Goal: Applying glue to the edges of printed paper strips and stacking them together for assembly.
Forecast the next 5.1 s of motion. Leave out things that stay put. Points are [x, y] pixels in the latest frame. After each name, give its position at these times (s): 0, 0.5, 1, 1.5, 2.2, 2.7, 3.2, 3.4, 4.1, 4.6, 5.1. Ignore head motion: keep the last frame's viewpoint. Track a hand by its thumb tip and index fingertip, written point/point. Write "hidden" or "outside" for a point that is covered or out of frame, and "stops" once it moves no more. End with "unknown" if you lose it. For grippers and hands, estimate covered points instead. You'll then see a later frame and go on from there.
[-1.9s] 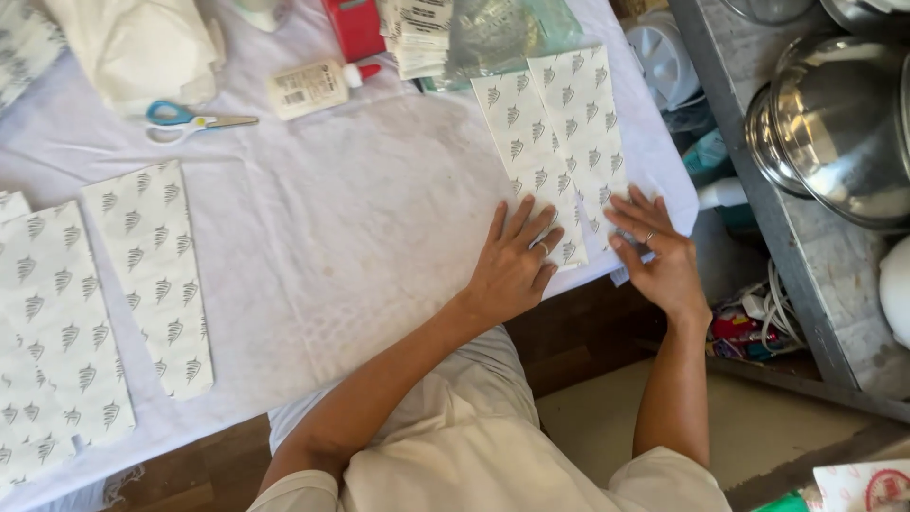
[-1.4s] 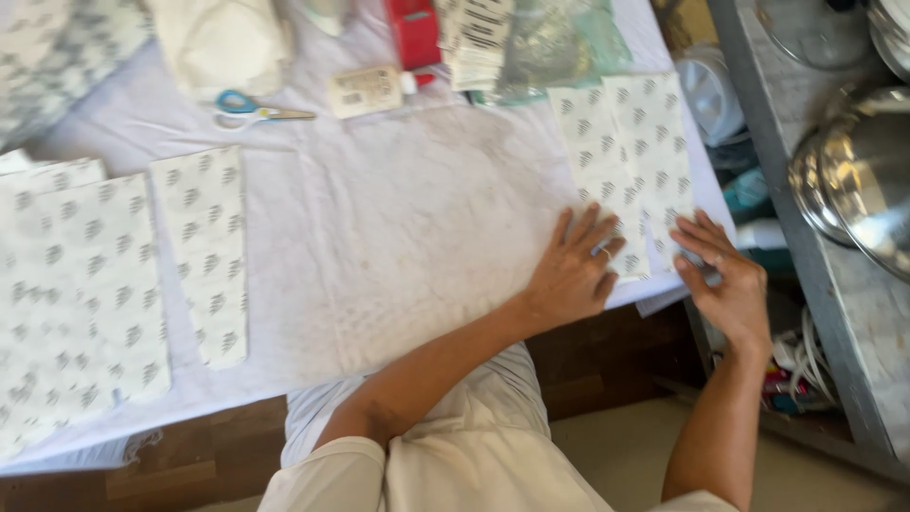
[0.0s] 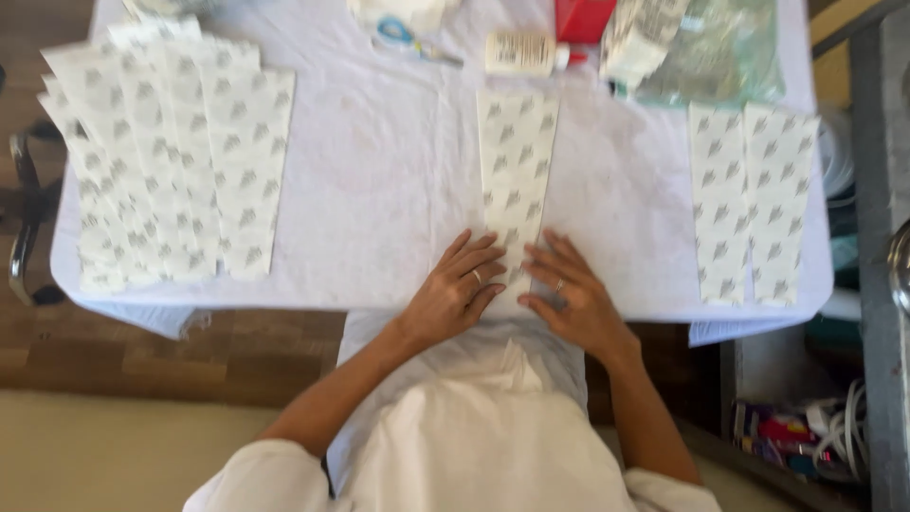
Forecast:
leaf-printed paper strip: [515, 192] [515, 191] [514, 191] [516, 191] [635, 191] [658, 194] [667, 195] stops
leaf-printed paper strip: [249, 168] [249, 168] [249, 168] [249, 168] [249, 168] [249, 168] [249, 168] [281, 180] [508, 193] [530, 184] [521, 187]
leaf-printed paper strip: hidden hidden hidden hidden hidden hidden hidden hidden [249, 204] [263, 189] [263, 189]
left hand: [504, 287]/[505, 269] [508, 309]/[506, 302] [511, 304]/[505, 302] [513, 299]/[511, 285] [611, 296]/[641, 256] [660, 295]/[674, 258] [251, 166]/[228, 142] [259, 206]/[222, 164] [425, 227]/[377, 182] [515, 310]/[514, 291] [515, 296]/[512, 292]
right hand: [517, 300]/[517, 269] [518, 309]/[521, 302] [520, 304]/[524, 302] [520, 299]/[530, 296] [722, 296]/[732, 277] [715, 299]/[723, 280] [631, 272]/[632, 261] [573, 263]/[569, 252] [483, 302]/[479, 265] [514, 311]/[518, 293] [520, 299]/[527, 297]

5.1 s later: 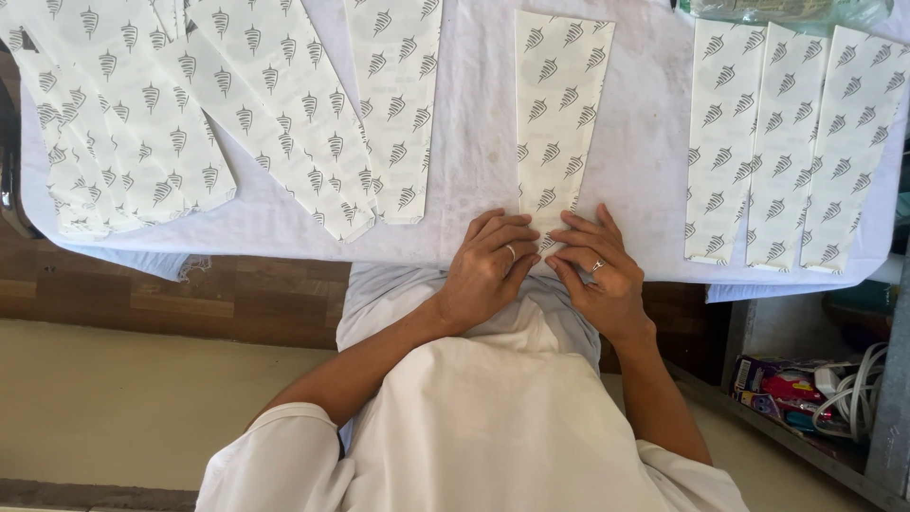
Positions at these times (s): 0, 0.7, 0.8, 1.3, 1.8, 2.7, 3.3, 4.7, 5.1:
leaf-printed paper strip: [556, 125] [587, 126] [619, 128] [658, 126] [664, 127] [666, 127] [673, 137] stops
leaf-printed paper strip: [397, 100] [397, 100] [397, 100] [397, 100] [397, 100] [397, 100] [525, 107] [537, 125] [556, 123]
left hand: [539, 253]/[536, 248] [565, 250]/[590, 217] [596, 250]/[622, 218] [629, 249]/[658, 219] [634, 246]/[667, 217] [648, 247]/[672, 216] [529, 192]/[534, 156] [509, 249]/[515, 241] [522, 247]/[551, 216]
right hand: [545, 256]/[553, 255] [692, 250]/[701, 231] [707, 252]/[720, 230] [711, 253]/[720, 238] [713, 250]/[717, 238] [739, 257]/[763, 237] [615, 239]/[624, 212] [535, 251]/[541, 253] [627, 246]/[633, 225]

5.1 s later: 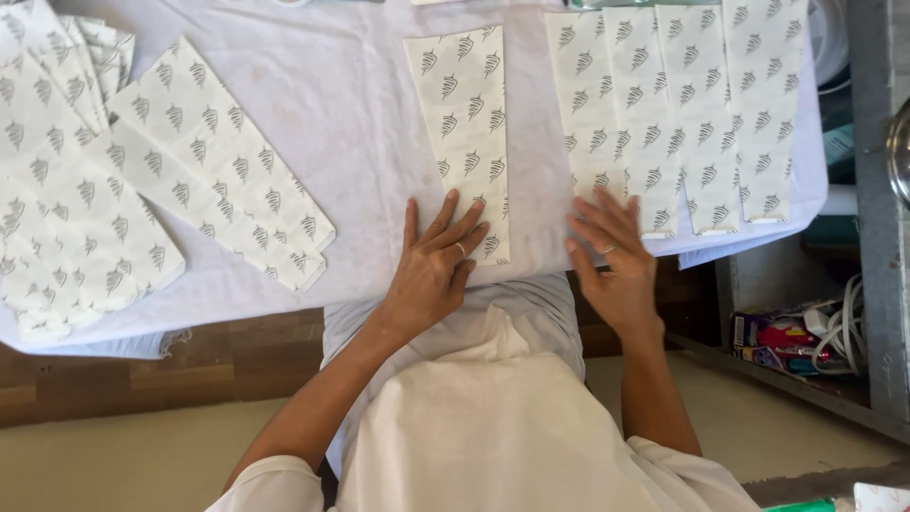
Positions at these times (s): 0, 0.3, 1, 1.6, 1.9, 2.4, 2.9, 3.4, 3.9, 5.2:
leaf-printed paper strip: [466, 139] [535, 123] [542, 131] stops
leaf-printed paper strip: [227, 149] [227, 149] [219, 155] [468, 126] [471, 125] [475, 141] [477, 135] [482, 138] stops
leaf-printed paper strip: [188, 192] [188, 192] [188, 192] [188, 192] [188, 192] [188, 192] [188, 192] [188, 192] [260, 166] [405, 154]
left hand: [470, 261]/[488, 226] [535, 246]/[554, 213] [317, 235]/[303, 190] [503, 237]/[493, 203] [488, 272]/[481, 246] [487, 271]/[484, 268] [481, 263]/[492, 242] [479, 257]/[489, 226] [346, 246]/[342, 207] [437, 277]/[433, 272]
right hand: [565, 240]/[565, 219] [597, 235]/[604, 209] [539, 252]/[537, 232] [534, 252]/[533, 228] [494, 269]/[488, 247] [501, 270]/[505, 264] [516, 258]/[507, 255] [540, 253]/[543, 228] [491, 264]/[486, 240] [445, 277]/[452, 274]

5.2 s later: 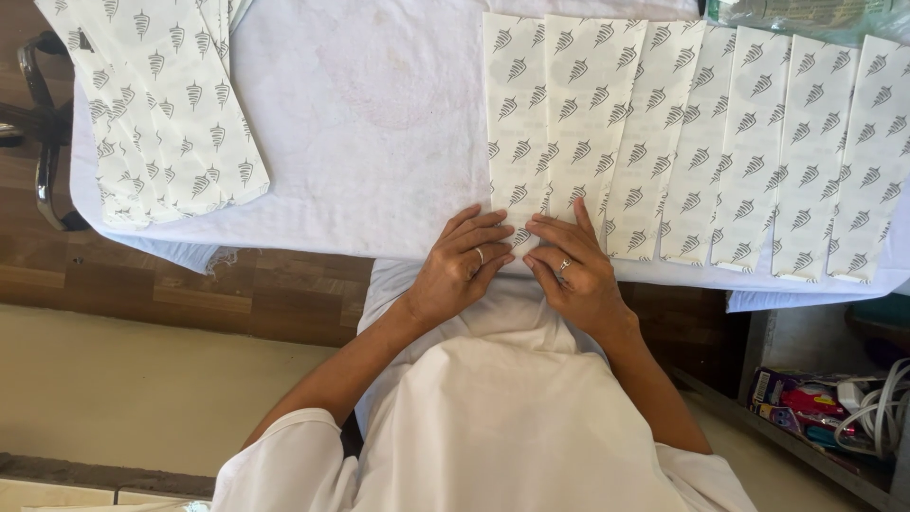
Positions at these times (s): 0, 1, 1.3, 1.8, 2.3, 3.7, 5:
leaf-printed paper strip: [192, 88] [216, 85] [447, 127] [452, 129] [450, 124] [447, 131] [447, 131]
leaf-printed paper strip: hidden hidden [160, 108] [160, 108] [160, 108] [286, 82] [368, 129]
left hand: [514, 254]/[512, 248] [280, 164]/[268, 146] [464, 209]/[462, 170] [460, 256]/[456, 238] [452, 249]/[451, 244] [368, 178]/[347, 157] [383, 252]/[382, 249]
right hand: [522, 256]/[530, 254] [531, 255]/[517, 241] [531, 257]/[516, 240] [491, 258]/[482, 243] [463, 250]/[469, 248] [463, 247]/[460, 241] [400, 255]/[406, 249]

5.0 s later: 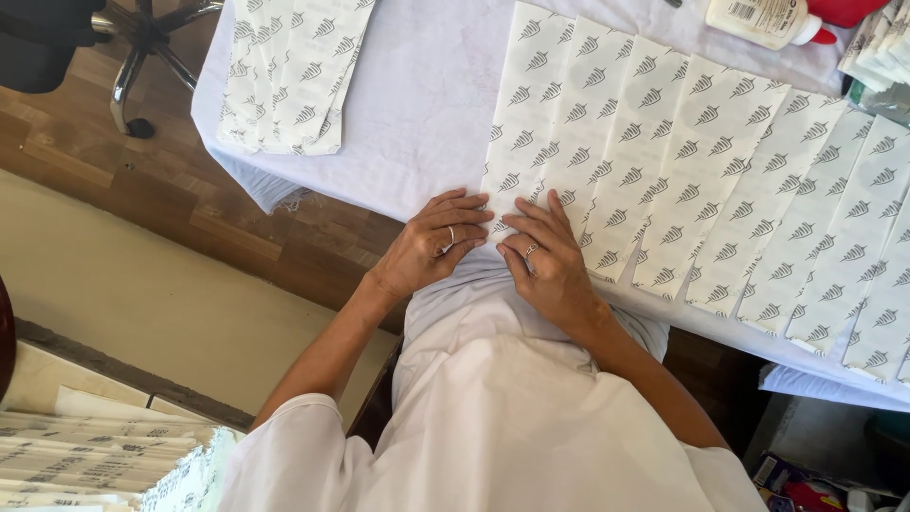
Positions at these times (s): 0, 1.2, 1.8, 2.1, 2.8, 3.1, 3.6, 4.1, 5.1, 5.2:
leaf-printed paper strip: [316, 60] [311, 18] [465, 85] [466, 103] [462, 106] stops
leaf-printed paper strip: hidden hidden hidden hidden [256, 53] [256, 53] [256, 53] [290, 6] [396, 68] [394, 67]
left hand: [489, 238]/[489, 234] [298, 60]/[308, 79] [458, 174]/[466, 154] [462, 190]/[466, 166] [438, 217]/[436, 212] [429, 206]/[438, 198] [366, 108]/[323, 75] [293, 74]/[297, 82] [394, 203]/[394, 181] [393, 207]/[391, 189]
right hand: [497, 244]/[505, 240] [508, 237]/[504, 233] [504, 239]/[501, 226] [503, 241]/[499, 225] [444, 223]/[453, 220] [455, 220]/[458, 218] [457, 218]/[457, 215] [457, 218]/[455, 216] [400, 207]/[405, 191] [389, 210]/[400, 191]

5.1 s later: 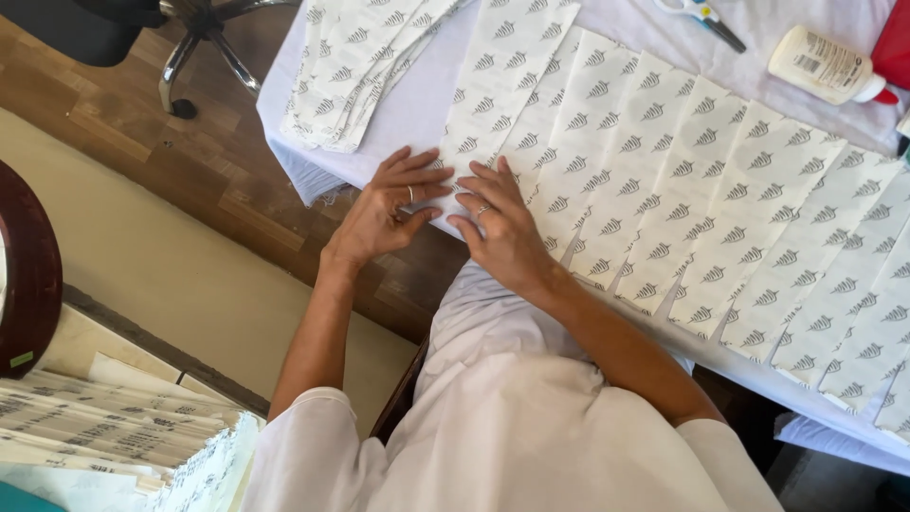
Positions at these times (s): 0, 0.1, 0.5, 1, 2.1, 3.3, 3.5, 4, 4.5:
leaf-printed paper strip: [499, 82] [494, 81] [484, 88] [484, 89] [485, 99] stops
leaf-printed paper strip: [355, 54] [355, 54] [355, 54] [355, 54] [356, 29] [424, 62] stops
left hand: [448, 208]/[452, 187] [446, 212]/[447, 194] [435, 213]/[434, 205] [435, 197]/[436, 190] [350, 63]/[351, 56] [375, 187]/[375, 177] [372, 184]/[373, 176] [371, 175]/[373, 170] [374, 170]/[373, 167]
right hand: [451, 212]/[459, 197] [440, 215]/[453, 197] [443, 219]/[451, 212] [451, 210]/[459, 207] [453, 204]/[456, 201] [387, 196]/[392, 186] [385, 190]/[392, 186] [386, 192]/[393, 189] [394, 184]/[398, 185]

